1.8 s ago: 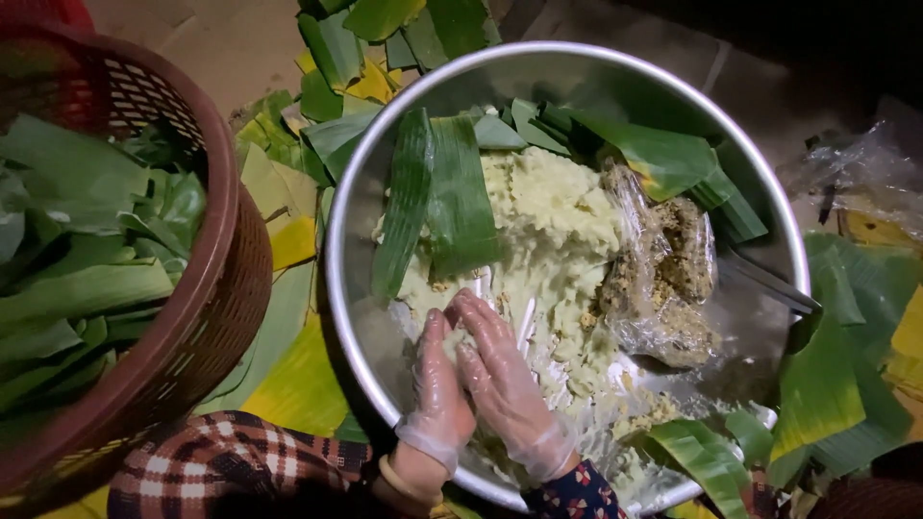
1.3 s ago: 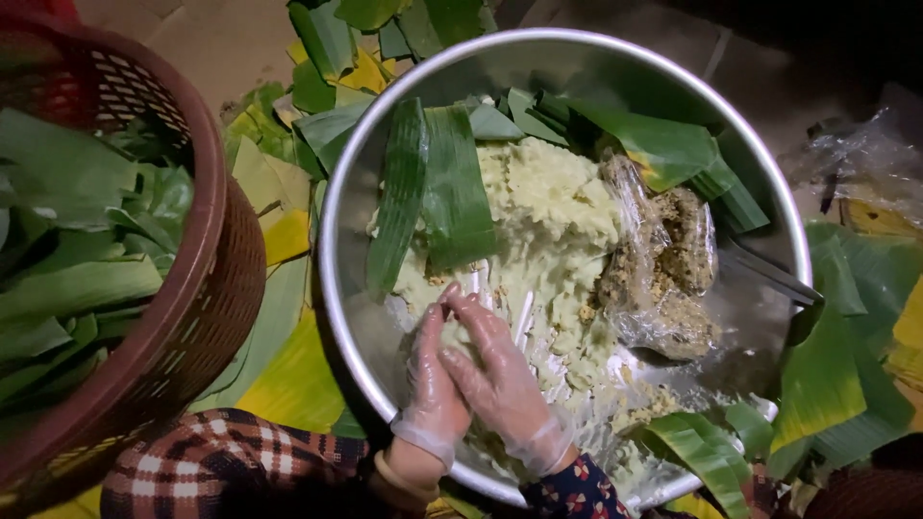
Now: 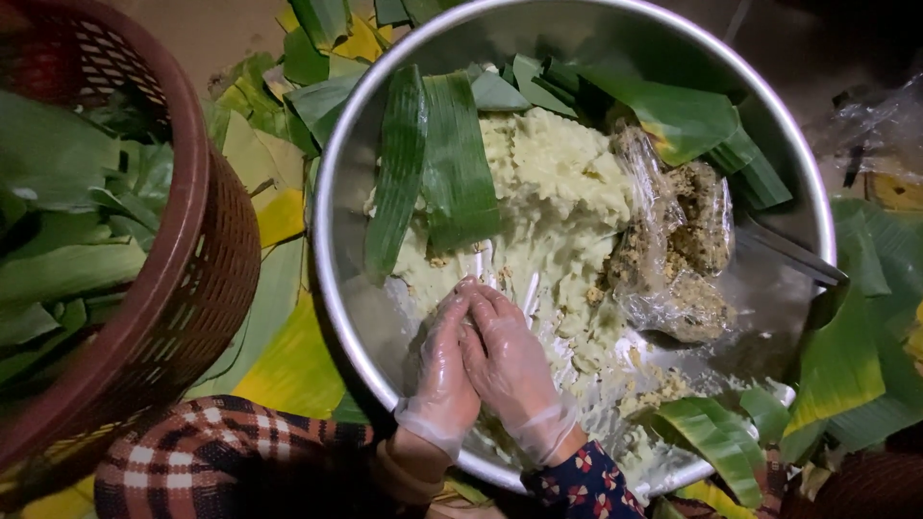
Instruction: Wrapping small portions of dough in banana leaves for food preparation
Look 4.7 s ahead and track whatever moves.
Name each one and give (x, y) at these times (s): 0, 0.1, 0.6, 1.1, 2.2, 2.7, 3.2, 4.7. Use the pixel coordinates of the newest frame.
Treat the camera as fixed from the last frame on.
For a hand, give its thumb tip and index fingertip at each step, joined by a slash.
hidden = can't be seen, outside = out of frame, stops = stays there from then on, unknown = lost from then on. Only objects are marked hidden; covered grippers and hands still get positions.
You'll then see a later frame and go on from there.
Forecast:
left hand: (458, 303)/(479, 285) (458, 303)/(477, 283) (459, 306)/(475, 283) (459, 302)/(471, 283) (459, 297)/(457, 276) (467, 298)/(454, 269) (480, 301)/(463, 268) (485, 333)/(479, 304)

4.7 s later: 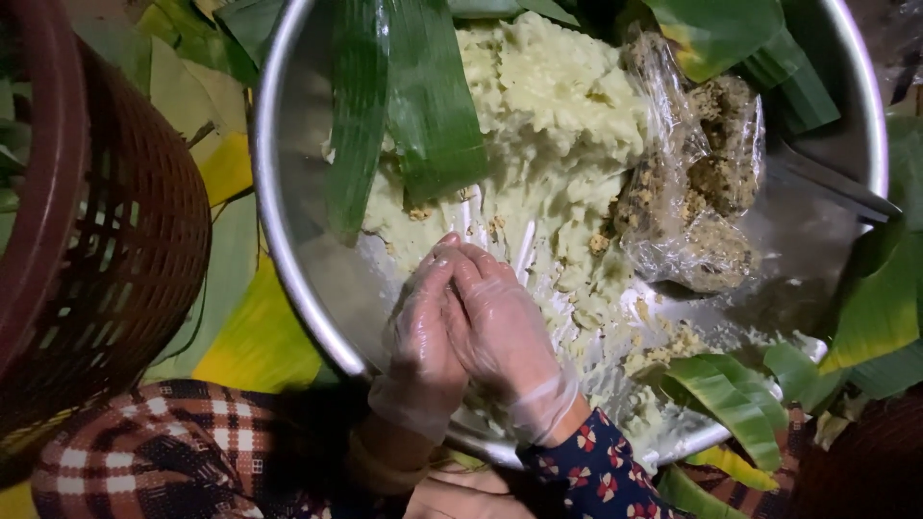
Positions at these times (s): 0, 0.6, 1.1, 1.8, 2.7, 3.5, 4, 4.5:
portion of pale green dough: hidden hidden (454, 295) (440, 292) (430, 282) (439, 286) stops
left hand: (467, 296)/(460, 262) (447, 259)/(463, 233) (473, 287)/(438, 244) (436, 264)/(433, 235) (403, 259)/(423, 231) (436, 265)/(447, 239) (456, 284)/(459, 254) (446, 275)/(448, 246)
right hand: (434, 295)/(434, 249) (440, 301)/(441, 260) (458, 280)/(449, 209) (440, 303)/(442, 258) (438, 296)/(437, 243) (442, 304)/(445, 263) stops

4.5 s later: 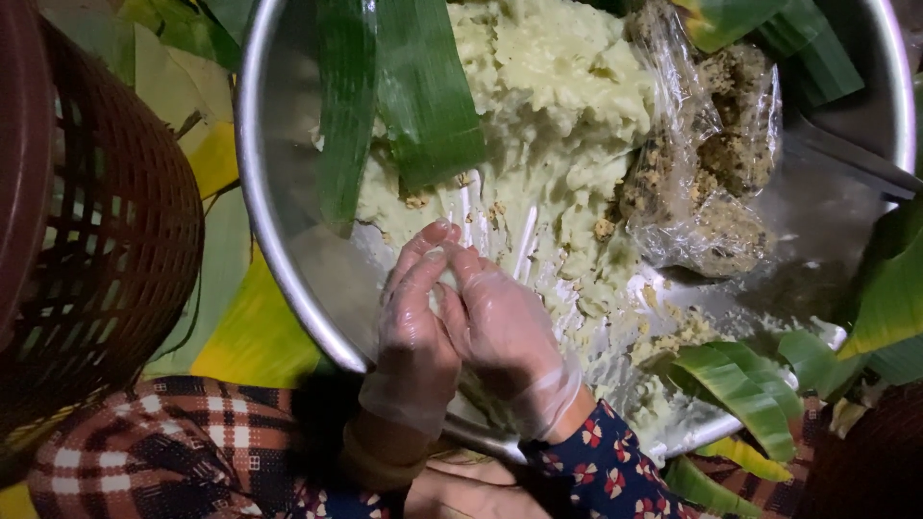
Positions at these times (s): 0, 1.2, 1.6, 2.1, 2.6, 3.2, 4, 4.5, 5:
left hand: (444, 266)/(446, 235) (465, 286)/(461, 261) (446, 272)/(451, 242) (455, 275)/(460, 247) (435, 255)/(447, 226) stops

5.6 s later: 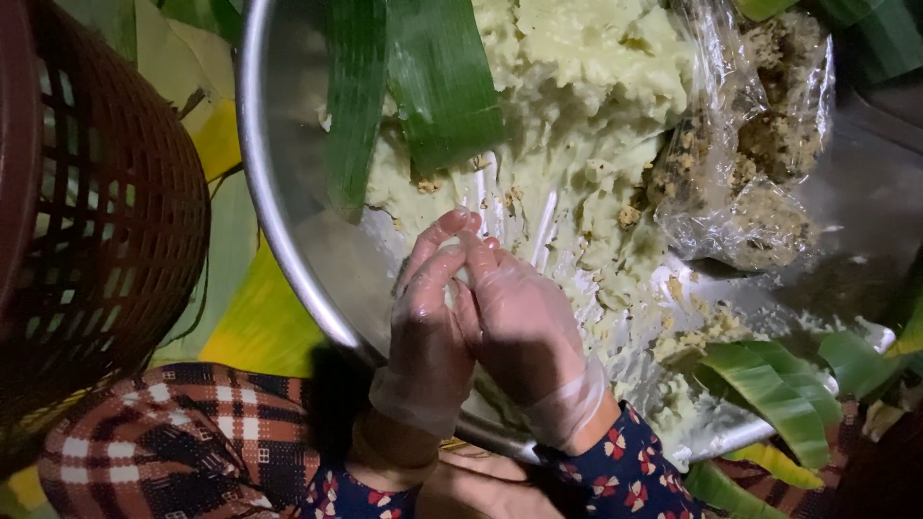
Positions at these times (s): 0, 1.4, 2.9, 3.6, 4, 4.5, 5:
portion of pale green dough: (454, 274) (455, 278) (454, 254) (450, 250) (472, 258) (465, 264) (458, 254)
left hand: (485, 278)/(485, 244) (425, 245)/(441, 202) (454, 251)/(430, 201) (460, 264)/(455, 219) (476, 257)/(475, 204) (446, 238)/(474, 203) (436, 239)/(459, 204)
right hand: (462, 286)/(462, 230) (459, 282)/(448, 250) (523, 268)/(517, 242) (725, 157)/(721, 156) (715, 196)/(726, 193) (470, 266)/(463, 258) (456, 239)/(447, 213)

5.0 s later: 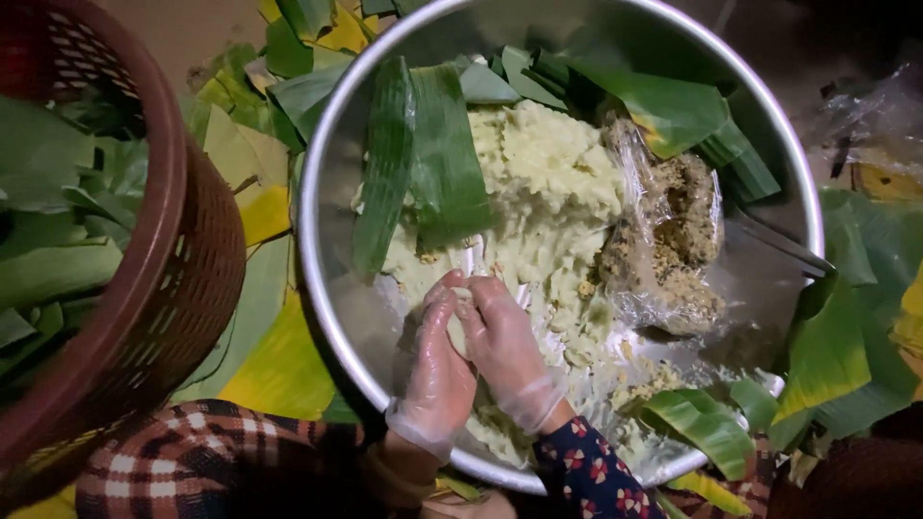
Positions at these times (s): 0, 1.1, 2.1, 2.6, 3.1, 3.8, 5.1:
portion of pale green dough: (459, 319) (440, 312) (452, 320) stops
left hand: (444, 305)/(460, 279) (426, 290)/(427, 270) (434, 294)/(440, 278) (442, 295)/(445, 278) (449, 296)/(450, 278) (446, 299)/(446, 280) (455, 310)/(453, 287)
right hand: (457, 307)/(449, 286) (449, 300)/(436, 263) (465, 315)/(448, 287) stops

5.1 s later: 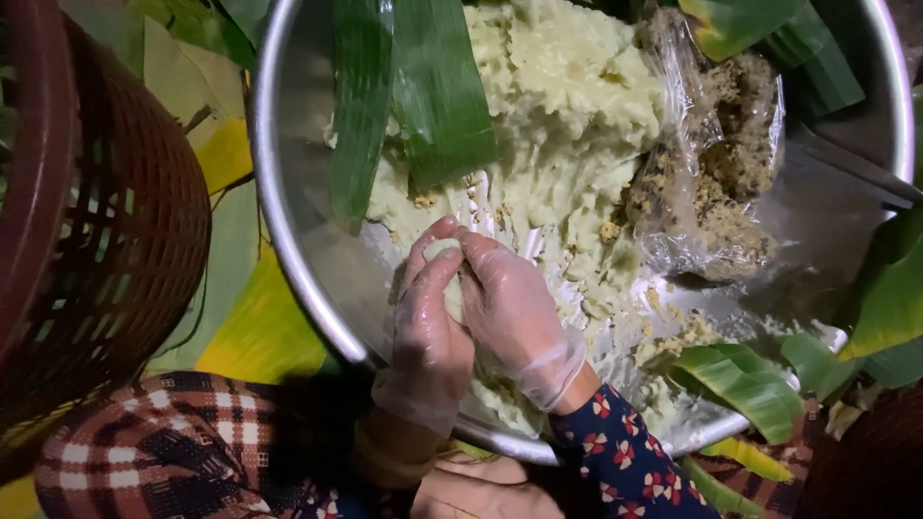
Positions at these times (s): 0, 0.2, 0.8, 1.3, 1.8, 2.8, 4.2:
left hand: (451, 261)/(448, 234) (467, 279)/(467, 252) (462, 280)/(465, 253) (483, 289)/(466, 255) (480, 293)/(472, 255) (443, 261)/(442, 234) (447, 259)/(446, 234)
right hand: (464, 271)/(445, 235) (463, 269)/(445, 236) (463, 270)/(443, 238) (465, 277)/(448, 235) (467, 277)/(449, 243) (475, 294)/(449, 245) (474, 297)/(450, 245)

